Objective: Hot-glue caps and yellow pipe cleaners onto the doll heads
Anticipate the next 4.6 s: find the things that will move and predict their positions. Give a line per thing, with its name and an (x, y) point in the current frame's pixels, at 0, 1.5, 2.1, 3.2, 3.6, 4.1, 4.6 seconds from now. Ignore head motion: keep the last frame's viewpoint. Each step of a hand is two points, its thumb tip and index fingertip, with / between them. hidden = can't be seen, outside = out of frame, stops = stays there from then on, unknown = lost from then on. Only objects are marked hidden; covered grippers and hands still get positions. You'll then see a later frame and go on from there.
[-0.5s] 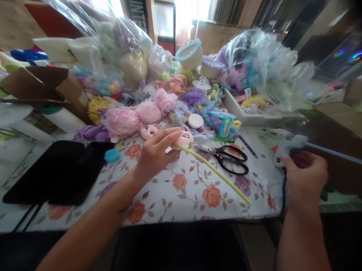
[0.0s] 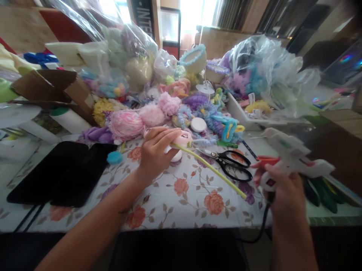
white hot glue gun: (290, 154) (219, 171) (224, 171) stops
yellow pipe cleaner: (211, 167) (208, 185) (211, 172) (210, 175) (199, 187) (165, 190) (159, 192)
right hand: (266, 164)/(261, 162) (204, 181)/(204, 193) (206, 179)/(207, 196) (207, 178)/(206, 189) (208, 180)/(202, 178) (209, 180)/(205, 189) (210, 179)/(208, 190)

